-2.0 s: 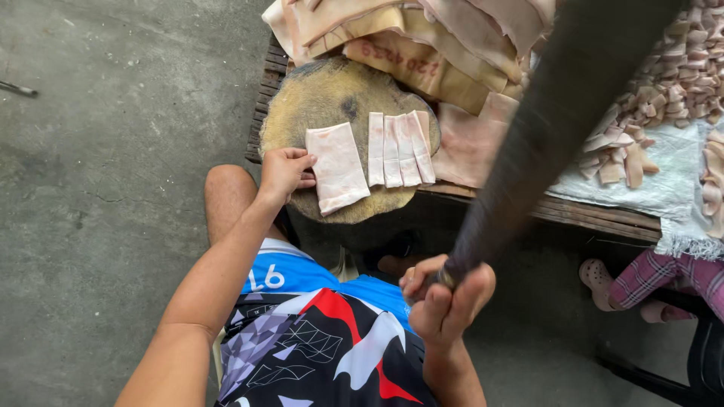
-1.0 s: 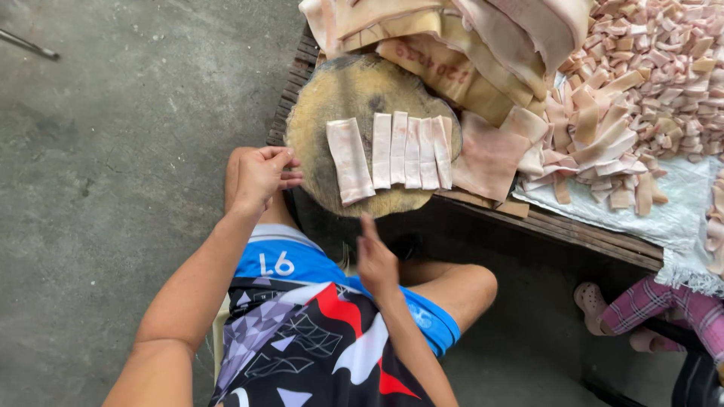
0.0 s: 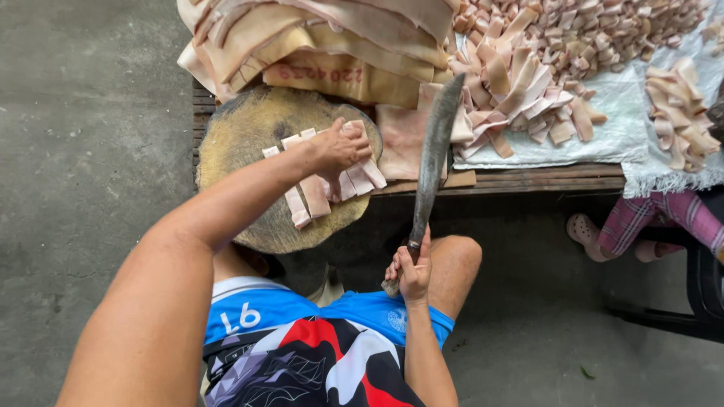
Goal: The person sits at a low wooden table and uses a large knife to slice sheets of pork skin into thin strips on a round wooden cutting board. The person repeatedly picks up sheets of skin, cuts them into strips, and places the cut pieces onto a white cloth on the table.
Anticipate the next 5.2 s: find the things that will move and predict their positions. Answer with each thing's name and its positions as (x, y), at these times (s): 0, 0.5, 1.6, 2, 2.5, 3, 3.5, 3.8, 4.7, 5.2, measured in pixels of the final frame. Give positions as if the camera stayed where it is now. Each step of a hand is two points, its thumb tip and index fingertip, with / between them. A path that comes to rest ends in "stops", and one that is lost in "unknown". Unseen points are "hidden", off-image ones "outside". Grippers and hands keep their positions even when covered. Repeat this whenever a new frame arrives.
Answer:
large machete-like knife: (433, 164) (403, 169) (381, 165) (385, 173) (382, 171) (390, 157) (304, 174) (319, 162) (316, 173) (307, 169)
bunch of pork skin strips: (328, 172) (330, 181) (335, 172) (506, 49) (501, 86) stops
square pork skin sheet: (402, 144) (402, 144) (402, 144) (402, 144) (403, 151) (300, 189) (283, 192) (281, 192) (278, 189) (286, 191)
left hand: (332, 202)/(366, 154) (275, 208)/(361, 184) (336, 181)/(335, 164) (512, 87)/(494, 43) (410, 124)/(410, 115) (257, 186)/(261, 169) (229, 192)/(233, 179) (228, 186)/(232, 176) (227, 185)/(227, 173) (241, 184)/(243, 173)
right hand: (401, 251)/(426, 223) (389, 247)/(407, 219) (388, 248)/(379, 243) (386, 237)/(385, 237) (384, 230)/(381, 229) (394, 231)/(394, 213) (332, 259)/(340, 228) (346, 261)/(349, 233) (341, 253)/(343, 226) (334, 252)/(337, 222)

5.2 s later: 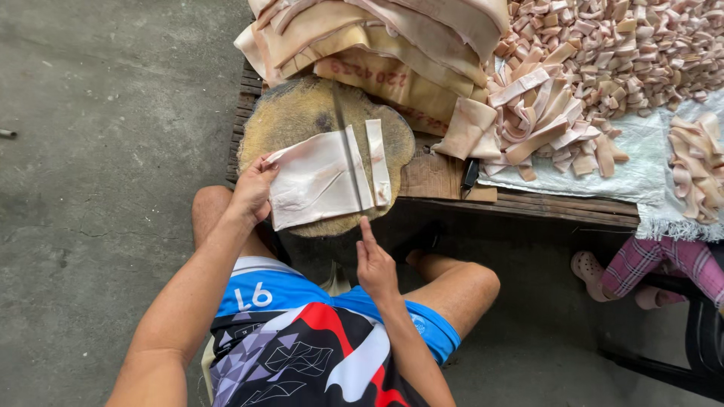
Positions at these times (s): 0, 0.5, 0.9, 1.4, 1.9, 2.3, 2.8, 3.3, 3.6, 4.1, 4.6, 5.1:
large machete-like knife: (350, 158) (513, 116) (373, 159) (355, 160) (350, 166) (354, 151) (403, 120) (331, 162) (341, 150) (455, 122) (330, 155) (309, 173)
left hand: (278, 164)/(282, 155) (281, 162)/(284, 152) (286, 170)/(288, 160) (293, 168)/(296, 162) (290, 166)/(292, 159) (284, 169)/(285, 165) (283, 171)/(284, 168) (287, 169)/(287, 166) (289, 170)/(290, 168) (288, 168)/(291, 169) (286, 165)/(287, 169) (253, 170)/(255, 175)
right hand: (362, 241)/(370, 213) (398, 267)/(406, 246) (376, 243)/(385, 216) (368, 248)/(376, 218) (363, 254)/(370, 228) (362, 251)/(370, 223) (390, 273)/(410, 245) (353, 250)/(357, 222) (354, 253)/(361, 225) (400, 285)/(408, 263) (350, 244)/(355, 215) (333, 258)/(337, 231)

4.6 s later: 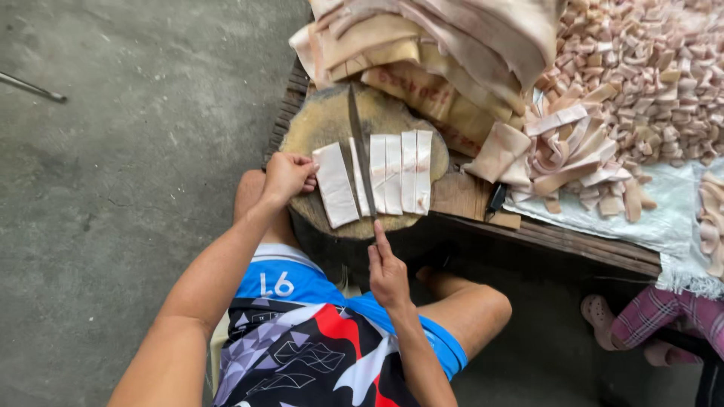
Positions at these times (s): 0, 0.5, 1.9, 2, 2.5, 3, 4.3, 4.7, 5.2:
large machete-like knife: (362, 158) (340, 172) (339, 186) (345, 188) (461, 193) (485, 205) (542, 215) (563, 207) (428, 188)
bunch of white pork skin strips: (396, 172) (396, 172) (396, 172) (396, 172) (397, 173) (414, 182) (560, 142) stops
long pork skin sheet: (500, 155) (500, 155) (500, 155) (500, 155) (500, 155) (500, 155) (516, 158) (529, 132) (363, 163)
left hand: (315, 163)/(315, 167) (285, 164)/(286, 169) (327, 193)/(321, 192) (328, 191)/(322, 189) (356, 222)/(407, 189) (392, 199)/(459, 194) (525, 160)/(527, 127) (513, 132)/(514, 127) (334, 215)/(347, 197)
right hand: (370, 247)/(379, 219) (352, 258)/(361, 232) (361, 281)/(364, 253) (366, 279)/(373, 250) (430, 271)/(436, 245) (447, 266)/(455, 244) (503, 253)/(496, 261) (516, 262)/(507, 268) (419, 270)/(421, 275)

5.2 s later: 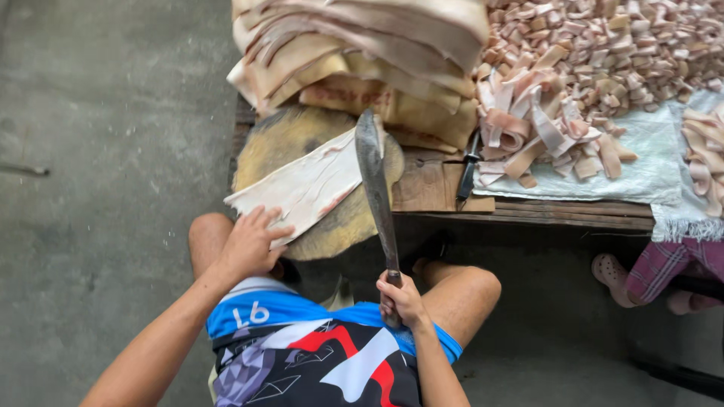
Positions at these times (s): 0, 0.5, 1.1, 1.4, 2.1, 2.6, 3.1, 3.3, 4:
large machete-like knife: (378, 198) (393, 218) (399, 213) (420, 183) (324, 194) (297, 190) (403, 133) (300, 193) (292, 188)
long pork skin sheet: (308, 185) (301, 192) (344, 167) (317, 188) (310, 194) (312, 196) (312, 193) (313, 195) (287, 212)
left hand: (284, 243)/(293, 223) (260, 221)/(220, 203) (326, 151)/(327, 140) (266, 189)/(267, 177) (253, 198)/(257, 190) (254, 200)/(259, 198) (248, 201)/(250, 193) (250, 201)/(252, 192) (253, 198)/(255, 195)
right hand: (381, 283)/(385, 288) (379, 284)/(376, 275) (390, 279)/(390, 263) (402, 287)/(418, 257) (349, 282)/(353, 254) (324, 277)/(325, 250) (337, 298)/(349, 281) (325, 279)/(326, 253) (317, 275)/(319, 247)

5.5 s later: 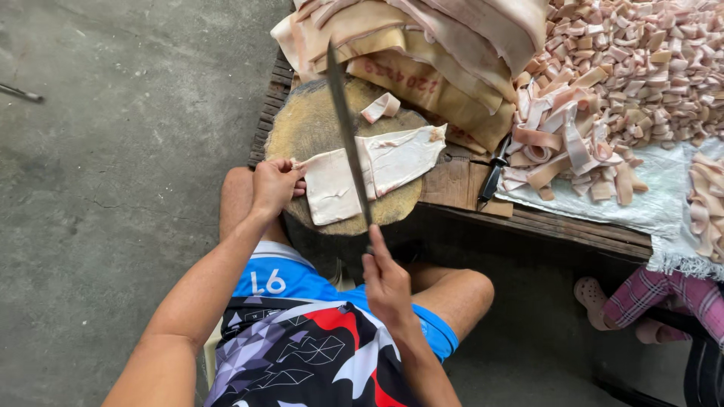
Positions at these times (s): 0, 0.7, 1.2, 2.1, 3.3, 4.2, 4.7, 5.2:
large machete-like knife: (350, 141) (354, 159) (345, 137) (452, 176) (520, 206) (419, 146) (387, 172) (382, 153)
long pork skin sheet: (333, 185) (327, 186) (326, 181) (354, 177) (556, 125) stops
tapered pork skin piece: (404, 157) (404, 157) (404, 157) (404, 157) (413, 168) (347, 180) (348, 195) (348, 181)
left hand: (305, 166)/(304, 170) (301, 164)/(305, 167) (298, 168)/(300, 164) (346, 188)/(380, 181) (436, 166)/(452, 154) (309, 179)/(307, 176) (317, 202)/(305, 187) (316, 189)/(305, 181)
right hand: (369, 262)/(381, 230) (363, 253)/(371, 224) (369, 265)/(379, 231) (422, 262)/(443, 239) (468, 267)/(492, 253) (404, 236)/(418, 211) (378, 253)/(391, 235) (379, 250)/(398, 223)

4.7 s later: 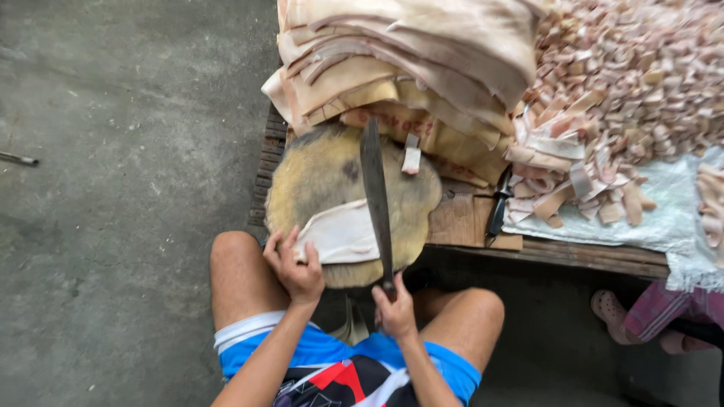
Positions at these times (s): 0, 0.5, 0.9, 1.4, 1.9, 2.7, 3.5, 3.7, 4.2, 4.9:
large machete-like knife: (378, 203) (371, 189) (368, 193) (368, 202) (361, 199) (375, 189) (467, 175) (361, 205) (337, 206) (345, 203)
tapered pork skin piece: (339, 233) (339, 218) (334, 218) (335, 220) (341, 218) (340, 216) (339, 214) (339, 220) stops
left hand: (309, 243)/(296, 229) (307, 229)/(296, 222) (296, 223)/(294, 221) (297, 222)/(294, 221) (308, 222)/(306, 221) (309, 219)/(311, 221) (311, 218)/(312, 219) (313, 220)/(314, 221) (319, 223)/(318, 225) (318, 224)/(320, 224)
right hand: (375, 287)/(387, 266) (375, 286)/(392, 258) (383, 287)/(394, 256) (381, 283)/(390, 258) (373, 288)/(383, 260) (380, 282)/(390, 254) (399, 319)/(422, 309) (371, 287)/(378, 259) (358, 295)/(364, 267) (362, 297)/(367, 268)

